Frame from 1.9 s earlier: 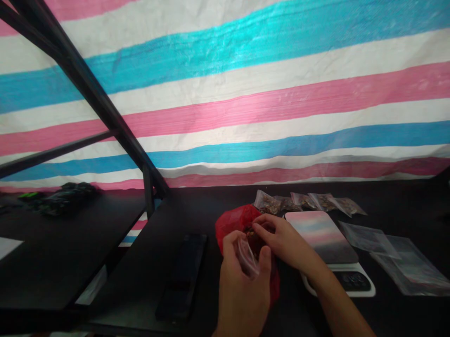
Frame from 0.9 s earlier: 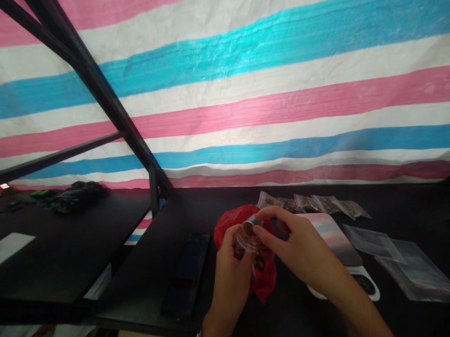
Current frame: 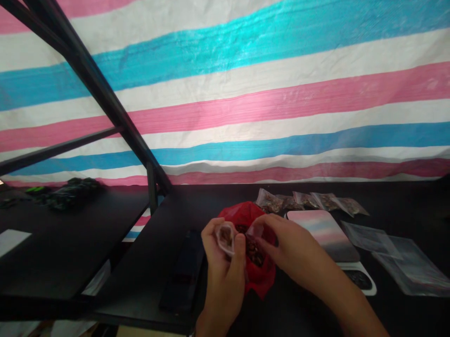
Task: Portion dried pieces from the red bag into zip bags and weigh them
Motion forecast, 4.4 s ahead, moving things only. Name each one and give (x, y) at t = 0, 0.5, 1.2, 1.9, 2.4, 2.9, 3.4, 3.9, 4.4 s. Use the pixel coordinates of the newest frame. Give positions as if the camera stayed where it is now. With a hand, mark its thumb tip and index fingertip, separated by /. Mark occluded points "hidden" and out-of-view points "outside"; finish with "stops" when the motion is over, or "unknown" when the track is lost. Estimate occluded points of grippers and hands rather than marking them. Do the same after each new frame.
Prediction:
small clear scoop cup: (255, 231) (261, 235) (256, 238) (254, 237) (255, 225) (238, 233) (247, 231) hidden hidden
small clear zip bag: (227, 240) (266, 274) (238, 264) (228, 262) (232, 255) (240, 248) (217, 252) (242, 250) (253, 231)
left hand: (235, 230)/(223, 222) (270, 270)/(262, 254) (247, 249)/(240, 249) (231, 239)/(228, 240) (245, 239)/(236, 241) (253, 231)/(242, 228) (225, 236)/(215, 232) (242, 238)/(239, 233) (245, 227)/(253, 213)
right hand: (258, 236)/(250, 233) (271, 241)/(258, 239) (260, 235)/(255, 234) (257, 238)/(250, 236) (260, 223)/(254, 216) (251, 242)/(235, 236) (252, 233)/(247, 230) (244, 245)/(240, 241) (262, 217)/(256, 220)

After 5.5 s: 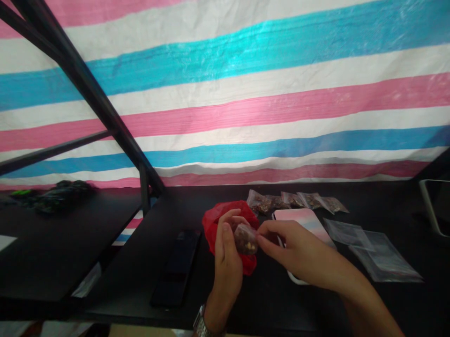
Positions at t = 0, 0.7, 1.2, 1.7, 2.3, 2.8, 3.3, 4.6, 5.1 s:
small clear zip bag: (245, 238) (254, 236) (300, 225) (302, 227) (302, 227) (302, 224) (303, 227) (257, 229) (256, 230)
left hand: (223, 221)/(237, 214) (234, 220)/(245, 218) (242, 229)/(252, 235) (292, 276)/(309, 283) unknown
right hand: (252, 233)/(254, 247) (265, 215)/(264, 227) (305, 207)/(308, 219) (325, 200)/(320, 201) (318, 204)/(309, 205) (307, 207)/(300, 210) (303, 206)/(299, 211) (263, 219)/(261, 207) (259, 218)/(255, 207)

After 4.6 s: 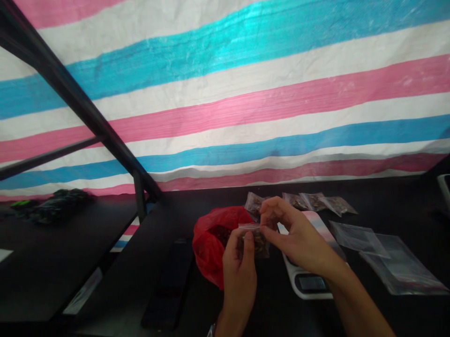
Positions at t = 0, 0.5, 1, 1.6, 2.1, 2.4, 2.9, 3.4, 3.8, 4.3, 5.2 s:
small clear zip bag: (255, 241) (253, 241) (253, 241) (266, 244) (336, 201) stops
small clear zip bag: (358, 239) (358, 239) (358, 239) (358, 239) (358, 239) (358, 239) (353, 230) (258, 260) (233, 269) (193, 255) (216, 288)
left hand: (253, 229)/(257, 234) (250, 229)/(254, 231) (250, 229)/(252, 231) (249, 239)/(259, 236) (231, 239)/(245, 240) (228, 239)/(242, 240) (233, 249)/(248, 251) (278, 268)/(263, 240) (265, 269)/(251, 239) (200, 249)/(190, 236) (222, 272)/(222, 261)
right hand: (261, 227)/(259, 215) (257, 226)/(252, 214) (255, 230)/(248, 214) (264, 223)/(263, 216) (332, 200)/(329, 199) (340, 206)/(332, 203) (338, 220)/(339, 222) (278, 256)/(276, 257) (266, 256)/(264, 262) (236, 240)/(236, 240) (240, 243)/(233, 242)

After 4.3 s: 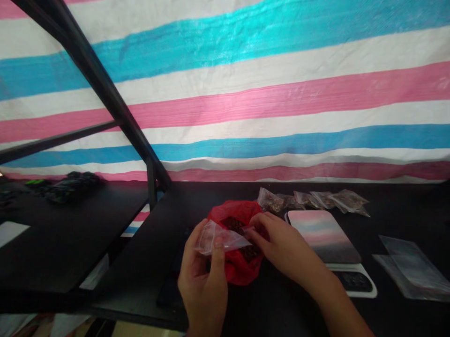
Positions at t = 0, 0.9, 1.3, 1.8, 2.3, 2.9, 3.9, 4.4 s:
small clear scoop cup: (249, 231) (245, 228) (262, 238) (255, 232) (248, 232) (259, 227) (265, 241) (248, 231)
small clear zip bag: (220, 240) (238, 274) (249, 270) (238, 259) (227, 254) (213, 254) (219, 282) (210, 281)
left hand: (220, 236)/(207, 224) (237, 261)/(234, 251) (242, 254)/(240, 247) (230, 245)/(233, 240) (214, 238)/(218, 234) (204, 237)/(210, 234) (220, 252)/(230, 246) (212, 254)/(217, 234)
right hand: (250, 231)/(249, 231) (252, 236)/(246, 234) (262, 245)/(258, 242) (252, 234)/(250, 232) (245, 233)/(241, 233) (257, 230)/(254, 228) (268, 249)/(262, 246) (251, 232)/(246, 227)

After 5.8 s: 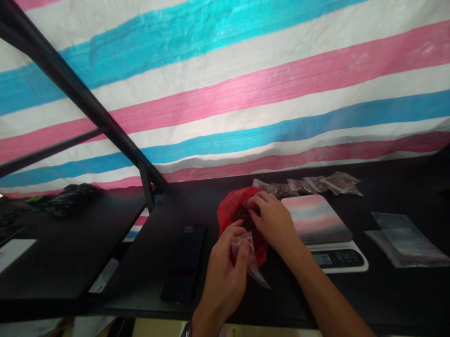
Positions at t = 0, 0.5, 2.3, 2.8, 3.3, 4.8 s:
red plastic bag of dried pieces: (243, 225) (243, 225) (254, 242) (251, 234) (254, 241) (245, 231)
small clear scoop cup: (252, 209) (259, 211) (251, 222) (250, 216) (251, 219) (240, 220)
small clear zip bag: (247, 259) (234, 237) (226, 243) (229, 236) (224, 240) (253, 245)
left hand: (247, 236)/(250, 231) (230, 223)/(234, 221) (227, 223)/(228, 227) (227, 219)/(229, 223) (223, 222)/(227, 225) (250, 223)/(243, 216)
right hand: (253, 209)/(248, 207) (260, 213)/(257, 210) (253, 223)/(252, 221) (251, 217)/(249, 212) (245, 223)/(245, 221) (255, 220)/(238, 208)

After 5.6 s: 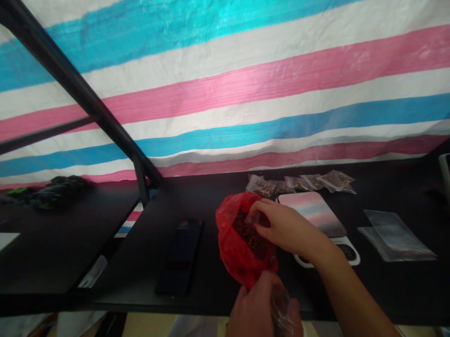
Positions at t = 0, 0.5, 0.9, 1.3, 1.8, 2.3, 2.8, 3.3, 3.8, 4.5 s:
red plastic bag of dried pieces: (246, 239) (246, 239) (246, 239) (246, 239) (234, 217) (234, 212) (230, 208) (229, 211) stops
small clear scoop cup: (253, 217) (248, 217) (251, 211) (255, 209) (247, 215) (250, 212) (243, 207) (239, 207) (247, 211) (255, 201)
small clear zip bag: (282, 311) (271, 288) (230, 280) (245, 298) (232, 251) (227, 250) (234, 246) (227, 240) (217, 249) (200, 271)
left hand: (285, 308)/(283, 298) (282, 256)/(276, 267) (231, 241)/(232, 257) (259, 265)/(258, 285) (231, 224)/(231, 234) (227, 225)/(230, 237) (238, 218)/(238, 226) (230, 216)/(232, 226) (220, 220)/(221, 230) (203, 238)/(205, 249)
right hand: (261, 225)/(251, 222) (258, 224)/(244, 217) (258, 219)/(247, 213) (261, 218)/(252, 212) (253, 225)/(245, 220) (252, 217)/(248, 210) (245, 211)/(239, 201) (244, 212)/(236, 202) (247, 211)/(242, 208) (258, 205)/(252, 195)

